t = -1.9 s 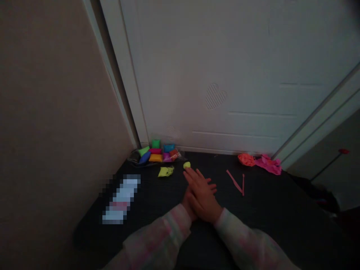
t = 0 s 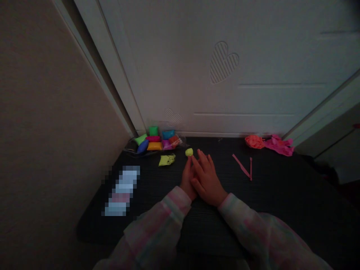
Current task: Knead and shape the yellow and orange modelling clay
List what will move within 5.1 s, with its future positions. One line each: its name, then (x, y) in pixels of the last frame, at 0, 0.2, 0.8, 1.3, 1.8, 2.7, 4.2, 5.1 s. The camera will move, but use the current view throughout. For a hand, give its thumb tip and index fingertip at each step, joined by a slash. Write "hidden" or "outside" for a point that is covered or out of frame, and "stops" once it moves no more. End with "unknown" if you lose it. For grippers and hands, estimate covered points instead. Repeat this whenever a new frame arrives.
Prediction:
left hand: (191, 158)/(206, 155) (192, 159)/(208, 157) (195, 160)/(208, 155) (197, 162)/(208, 157) (201, 163)/(212, 161) (197, 160)/(195, 155) (200, 163)/(198, 156) (202, 167)/(199, 156)
right hand: (191, 179)/(190, 158) (188, 183)/(189, 159) (195, 175)/(192, 156) (200, 172)/(197, 154) (198, 177)/(195, 156) (200, 168)/(200, 155) (198, 171)/(197, 160) (200, 170)/(197, 161)

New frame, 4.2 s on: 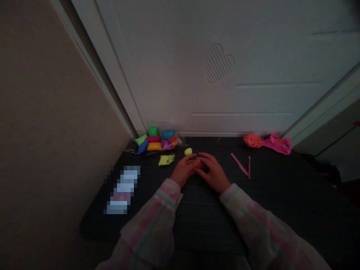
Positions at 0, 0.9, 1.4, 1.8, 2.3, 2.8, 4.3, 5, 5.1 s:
left hand: (198, 162)/(197, 155) (201, 166)/(198, 155) (200, 164)/(197, 156) (198, 163)/(194, 152) (200, 165)/(194, 152) (200, 165)/(194, 152) (199, 171)/(202, 164) (183, 153)/(193, 148) (184, 152)/(194, 146)
right hand: (197, 170)/(196, 159) (199, 169)/(196, 160) (197, 170)/(194, 160) (196, 171)/(195, 160) (199, 169)/(197, 158) (199, 169)/(196, 159) (202, 175)/(201, 165) (218, 155)/(211, 147) (217, 153)/(208, 146)

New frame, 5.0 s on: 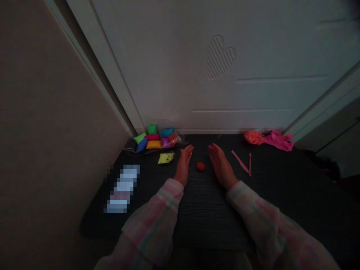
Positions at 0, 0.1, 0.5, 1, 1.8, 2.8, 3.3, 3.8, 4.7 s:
orange modelling clay ball: (200, 167) (200, 167) (201, 166) (200, 166) (205, 160) (203, 162) stops
left hand: (183, 150)/(193, 146) (183, 150)/(194, 144) (190, 149)/(195, 142) (187, 151)/(194, 148) (202, 158)/(206, 158) (205, 161)/(206, 158) stops
right hand: (218, 152)/(211, 144) (218, 150)/(208, 143) (209, 152)/(203, 142) (201, 166)/(200, 154) (202, 165)/(202, 152) (203, 165)/(200, 157) stops

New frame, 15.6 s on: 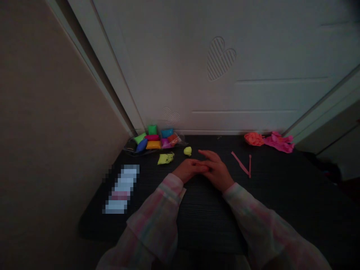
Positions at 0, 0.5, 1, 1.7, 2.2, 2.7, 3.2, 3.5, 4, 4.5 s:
left hand: (207, 170)/(209, 168) (207, 171)/(209, 169) (207, 170)/(210, 169) (203, 161)/(207, 159) (205, 166)/(205, 158) (205, 168)/(209, 160) (204, 167)/(211, 162) (203, 166)/(210, 162) (203, 168)/(207, 156) (201, 171)/(203, 169)
right hand: (200, 169)/(195, 164) (200, 169)/(195, 163) (201, 170)/(196, 164) (204, 167)/(201, 161) (207, 168)/(205, 164) (205, 167)/(203, 164) (205, 168)/(203, 165) (204, 168)/(203, 165) (204, 168)/(204, 165) (206, 177)/(205, 174)

